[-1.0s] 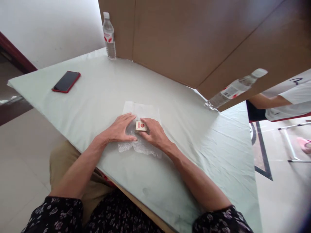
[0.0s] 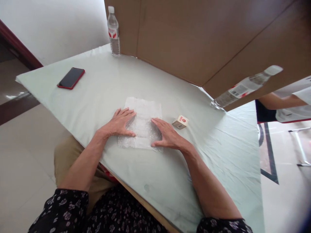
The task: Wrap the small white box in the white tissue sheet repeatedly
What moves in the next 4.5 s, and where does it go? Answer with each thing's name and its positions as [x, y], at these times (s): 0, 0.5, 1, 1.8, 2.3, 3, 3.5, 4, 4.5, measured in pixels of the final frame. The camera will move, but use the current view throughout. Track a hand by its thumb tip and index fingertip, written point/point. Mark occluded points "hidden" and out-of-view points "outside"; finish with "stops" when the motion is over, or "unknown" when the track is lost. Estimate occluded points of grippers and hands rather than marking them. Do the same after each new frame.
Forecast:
small white box with red logo: [180, 122] [180, 122] [180, 122] [147, 121] [143, 124] stops
white tissue sheet: [141, 124] [141, 124] [141, 124] [141, 124] [141, 124] [141, 124] [141, 125] [141, 116] [143, 115]
left hand: [135, 135]/[135, 114] [131, 142]/[130, 120] [135, 137]/[137, 121] [135, 138]/[136, 116] [134, 139]/[137, 118] [131, 136]/[133, 129] [128, 140]/[132, 140] [134, 127]/[133, 128] [140, 120]/[139, 122]
right hand: [150, 146]/[149, 120] [151, 146]/[149, 121] [153, 144]/[152, 120] [145, 127]/[145, 115] [143, 129]/[143, 117] [142, 130]/[142, 118] [142, 130]/[141, 118] [145, 131]/[146, 123] [144, 122]/[147, 124]

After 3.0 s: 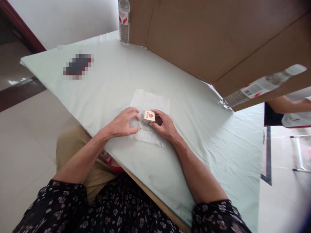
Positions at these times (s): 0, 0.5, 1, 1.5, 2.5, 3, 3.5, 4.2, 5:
small white box with red logo: [149, 118] [149, 118] [149, 118] [151, 116] [148, 118] [148, 119] [141, 119] hidden hidden
white tissue sheet: [149, 118] [148, 118] [149, 109] [151, 108] [148, 109] [149, 111] [148, 108] [147, 108] [150, 106]
left hand: [138, 129]/[140, 121] [135, 132]/[138, 133] [142, 119]/[141, 120] [148, 113]/[147, 115] [145, 114]/[145, 116] [145, 115]/[145, 116] [136, 116]/[139, 109] [132, 116]/[128, 112] [136, 117]/[133, 116]
right hand: [149, 123]/[149, 111] [149, 123]/[149, 112] [153, 124]/[154, 116] [153, 115]/[155, 117] [151, 115]/[153, 117] [162, 109]/[161, 111] [147, 121]/[144, 119] stops

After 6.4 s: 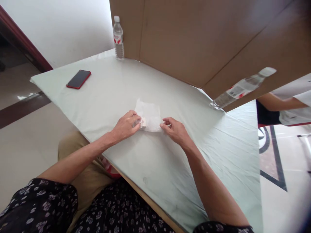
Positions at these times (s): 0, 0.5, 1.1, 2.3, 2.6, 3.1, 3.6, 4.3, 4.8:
small white box with red logo: [142, 122] [144, 125] hidden hidden hidden hidden hidden [143, 130] [143, 129]
white tissue sheet: [148, 116] [148, 116] [146, 114] [143, 114] [143, 114] [144, 116] [145, 115] [143, 130] [143, 129]
left hand: [138, 123]/[140, 122] [141, 124]/[145, 123] [142, 125]/[146, 124] [142, 124]/[146, 119] [142, 123]/[148, 121] [142, 123]/[147, 122] [142, 124]/[144, 121] [137, 127]/[139, 123] [136, 129]/[141, 123]
right hand: [161, 124]/[160, 121] [150, 121]/[159, 111] [147, 118]/[156, 107] [150, 118]/[147, 109] [150, 117]/[148, 109] [143, 108]/[146, 107] [143, 107]/[144, 108] [142, 132]/[139, 125] [147, 129]/[140, 124]

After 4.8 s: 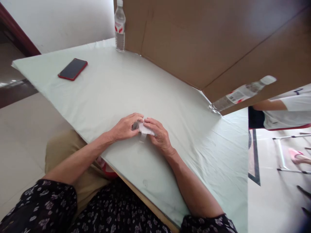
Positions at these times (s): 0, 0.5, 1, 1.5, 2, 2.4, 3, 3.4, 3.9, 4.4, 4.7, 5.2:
small white box with red logo: [145, 130] [143, 130] [142, 130] [142, 131] [141, 131] [141, 132] [142, 130] [142, 130] [139, 130] [142, 129] [144, 124] [143, 125]
white tissue sheet: [145, 129] [143, 127] [143, 126] [143, 127] [142, 125] [141, 127] [141, 128] [142, 129] [138, 129] [141, 128] [142, 125] [143, 125]
left hand: [137, 129]/[143, 123] [142, 124]/[138, 126] [143, 131]/[143, 114] [143, 132]/[145, 114] [142, 128]/[144, 115] [141, 127]/[143, 115] [141, 126]/[144, 116] [142, 126]/[144, 121] [142, 124]/[143, 123] [141, 124]/[144, 123] [135, 116]/[138, 112] [132, 126]/[138, 109]
right hand: [148, 130]/[142, 124] [144, 132]/[145, 119] [144, 131]/[148, 118] [142, 132]/[142, 123] [143, 128]/[147, 115] [145, 127]/[147, 115] [144, 114]/[147, 111] [145, 116]/[145, 113] [144, 126]/[140, 127] [140, 137]/[145, 115] [141, 132]/[146, 114] [152, 128]/[156, 110]

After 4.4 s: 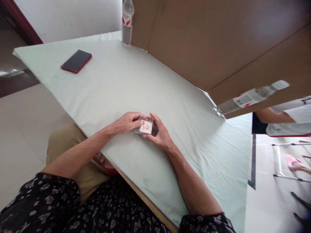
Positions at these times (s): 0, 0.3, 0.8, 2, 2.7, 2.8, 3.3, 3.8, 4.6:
small white box with red logo: [146, 127] [147, 123] [146, 123] [146, 123] [147, 123] [145, 123] [144, 121] [147, 125] [145, 131]
white tissue sheet: [145, 127] [146, 123] [146, 123] [145, 123] [146, 123] [145, 123] [143, 121] [146, 123] [149, 119]
left hand: [145, 123]/[147, 121] [139, 115]/[142, 111] [135, 124]/[142, 107] [141, 129]/[145, 109] [140, 128]/[145, 109] [140, 128]/[145, 109] [141, 127]/[146, 109] [148, 126]/[147, 109] [148, 122]/[149, 114]
right hand: [143, 135]/[149, 113] [144, 131]/[150, 112] [156, 127]/[160, 109] [147, 129]/[153, 112] [153, 123]/[152, 117] [151, 123]/[149, 119] [148, 117]/[145, 119] [154, 114]/[151, 115] [157, 88]/[155, 90]

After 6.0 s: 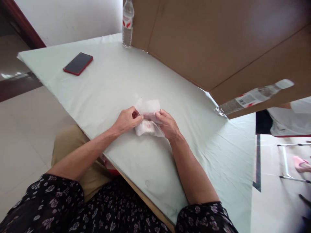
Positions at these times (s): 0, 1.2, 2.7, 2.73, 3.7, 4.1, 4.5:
small white box with red logo: [148, 128] [148, 128] [148, 128] [148, 128] [148, 128] [187, 130] [155, 122]
left hand: [144, 116]/[138, 117] [139, 119]/[142, 107] [143, 133]/[145, 114] [143, 133]/[145, 114] [137, 135]/[142, 117] [137, 135]/[142, 116] [137, 136]/[141, 114]
right hand: [156, 112]/[151, 111] [163, 118]/[163, 110] [173, 132]/[175, 120] [167, 133]/[169, 120] [156, 143]/[156, 126] [183, 131]/[187, 123] [154, 127]/[154, 115]

